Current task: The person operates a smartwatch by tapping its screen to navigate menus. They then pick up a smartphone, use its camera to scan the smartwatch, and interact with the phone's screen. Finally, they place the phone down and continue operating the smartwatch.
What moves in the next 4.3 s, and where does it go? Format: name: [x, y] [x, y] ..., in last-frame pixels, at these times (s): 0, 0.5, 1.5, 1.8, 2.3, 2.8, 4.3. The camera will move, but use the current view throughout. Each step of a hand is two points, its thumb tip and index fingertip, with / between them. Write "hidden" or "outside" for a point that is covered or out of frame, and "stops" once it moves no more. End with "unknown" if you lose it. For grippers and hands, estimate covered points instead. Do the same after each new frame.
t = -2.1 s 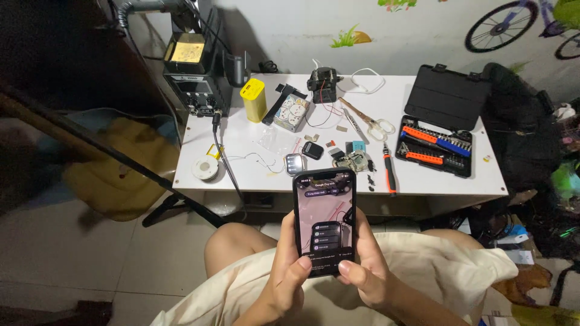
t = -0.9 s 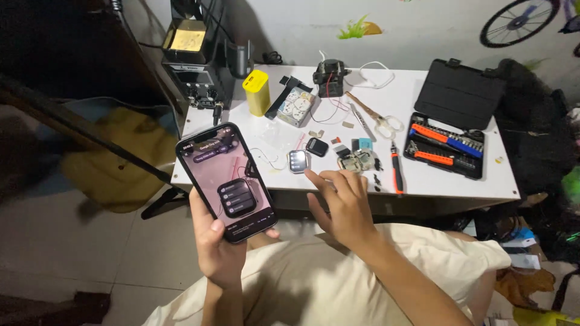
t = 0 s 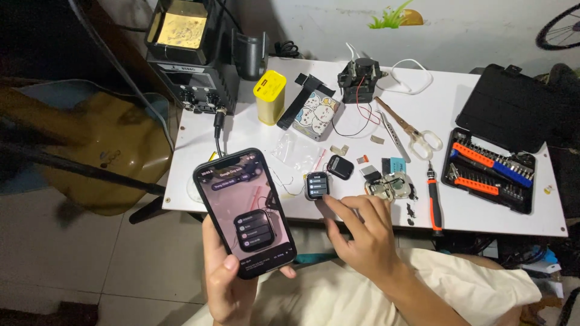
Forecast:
black smartphone: [245, 214] [241, 204] [299, 203] [312, 206] [319, 219] [325, 228] [327, 234]
left hand: [237, 258]/[240, 204] [234, 240]/[241, 199] [284, 224]/[292, 194] [301, 228]/[306, 192] [306, 248]/[309, 202] [312, 262]/[312, 210] [312, 269]/[314, 215]
right hand: [334, 214]/[328, 198] [327, 199]/[327, 180] [349, 196]/[339, 164] [329, 215]/[310, 179] [350, 229]/[357, 168] [334, 270]/[321, 213] [339, 278]/[319, 214]

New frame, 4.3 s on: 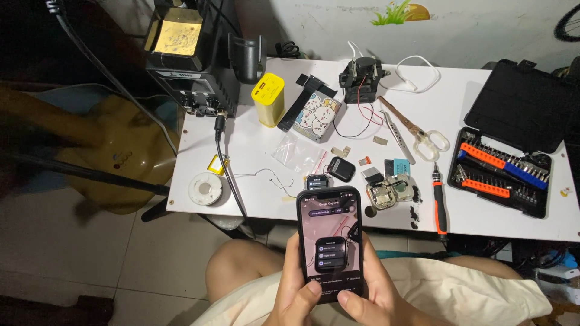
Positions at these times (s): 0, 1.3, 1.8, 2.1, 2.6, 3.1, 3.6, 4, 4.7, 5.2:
black smartphone: [331, 245] [322, 241] [252, 218] [257, 218] [257, 217] [292, 220] [329, 233] [334, 241] [334, 246] [333, 247]
left hand: [315, 281]/[319, 223] [300, 279]/[292, 229] [249, 256]/[248, 212] [252, 253]/[245, 207] [252, 254]/[253, 212] [281, 254]/[287, 213] [313, 260]/[321, 214] [318, 275]/[327, 220] [316, 287]/[322, 227] [316, 288]/[324, 228]
right hand: [341, 291]/[323, 224] [349, 284]/[324, 224] [323, 202]/[321, 192] [322, 198]/[321, 186] [320, 197]/[319, 179] [342, 202]/[339, 173] [344, 257]/[316, 199] [350, 263]/[352, 194] [341, 290]/[334, 227] [354, 287]/[338, 223]

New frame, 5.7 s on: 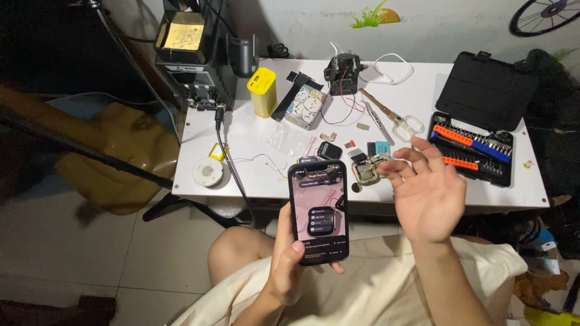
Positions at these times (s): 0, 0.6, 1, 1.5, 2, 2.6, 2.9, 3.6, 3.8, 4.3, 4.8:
black smartphone: [319, 213] [317, 214] [317, 214] [313, 213] [254, 195] [247, 187] [247, 188] [251, 189] [252, 189] [254, 188] [302, 194]
left hand: [303, 243]/[313, 203] [301, 242]/[313, 203] [301, 244]/[313, 204] [301, 244]/[309, 202] [246, 229]/[250, 191] [236, 217]/[244, 183] [237, 218]/[241, 183] [241, 217]/[242, 182] [241, 217]/[243, 182] [244, 215]/[246, 182] [286, 215]/[296, 187]
right hand: [447, 167]/[415, 143] [441, 167]/[412, 160] [435, 168]/[409, 164] [432, 168]/[408, 161] [332, 185]/[340, 168] [305, 179]/[309, 161] [303, 180]/[311, 159] [301, 177]/[312, 159] [302, 177]/[312, 165] [300, 177]/[313, 179] [329, 198]/[322, 163]

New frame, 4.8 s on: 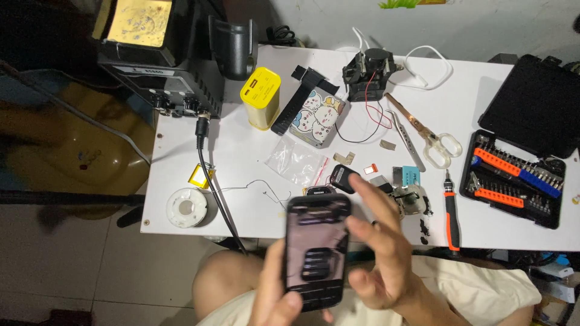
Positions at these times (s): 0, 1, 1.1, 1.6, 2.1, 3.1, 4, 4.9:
black smartphone: [316, 253] [332, 292] [306, 284] [335, 300] [337, 303] [349, 310] [346, 299] [340, 305]
left hand: [298, 296]/[306, 233] [304, 318]/[305, 243] [289, 311]/[287, 236] [304, 318]/[314, 249] [307, 324]/[315, 249] outside/[331, 254] outside/[326, 252] outside/[323, 255]
right hand: [359, 275]/[348, 221] [399, 269]/[396, 205] [378, 237]/[380, 206] [350, 225]/[339, 213] [344, 247]/[355, 210] [382, 311]/[370, 228] outside/[334, 255] [434, 238]/[412, 189]

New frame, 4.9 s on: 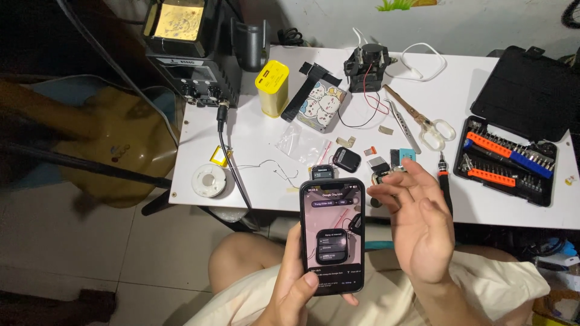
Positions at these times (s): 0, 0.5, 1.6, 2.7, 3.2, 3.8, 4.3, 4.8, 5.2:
black smartphone: [333, 236] [348, 238] [359, 228] [576, 158] [468, 120] [478, 124] stops
left hand: [316, 274]/[324, 218] [335, 267]/[342, 215] [344, 263]/[340, 203] [362, 241]/[377, 173] [309, 211]/[308, 187] [322, 207]/[314, 176] [326, 206]/[319, 174] stops
right hand: [423, 203]/[405, 164] [383, 259]/[341, 202] [382, 265]/[389, 187] [535, 200]/outside [468, 150]/[505, 86] [380, 208]/[365, 191] [346, 197]/[329, 190] [356, 202]/[335, 194] [351, 206]/[331, 199]

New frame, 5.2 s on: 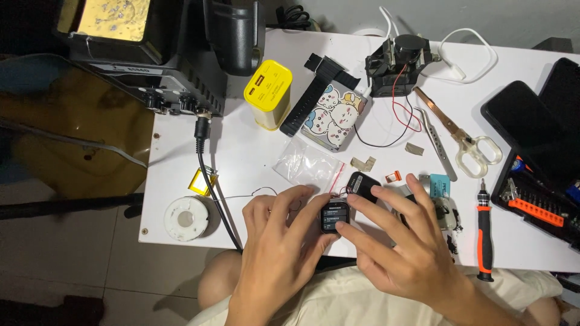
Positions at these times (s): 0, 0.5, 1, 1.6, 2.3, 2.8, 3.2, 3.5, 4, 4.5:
black smartphone: [529, 127] [529, 127] [529, 127] [529, 127] [529, 127] [549, 144] [530, 182] [548, 194] outside [567, 236]
left hand: [331, 233]/[326, 195] [333, 234]/[328, 194] [333, 233]/[327, 194] [332, 235]/[325, 194] [327, 233]/[318, 189] [328, 236]/[321, 192] [334, 236]/[335, 218] [331, 237]/[332, 209] [335, 237]/[330, 206] [334, 232]/[328, 204]
right hand: [364, 234]/[341, 225] [366, 228]/[344, 212] [368, 232]/[349, 208] [421, 247]/[416, 223] [525, 176]/outside [526, 188]/outside [504, 237]/outside [525, 249]/outside [545, 249]/outside [559, 254]/[563, 207]

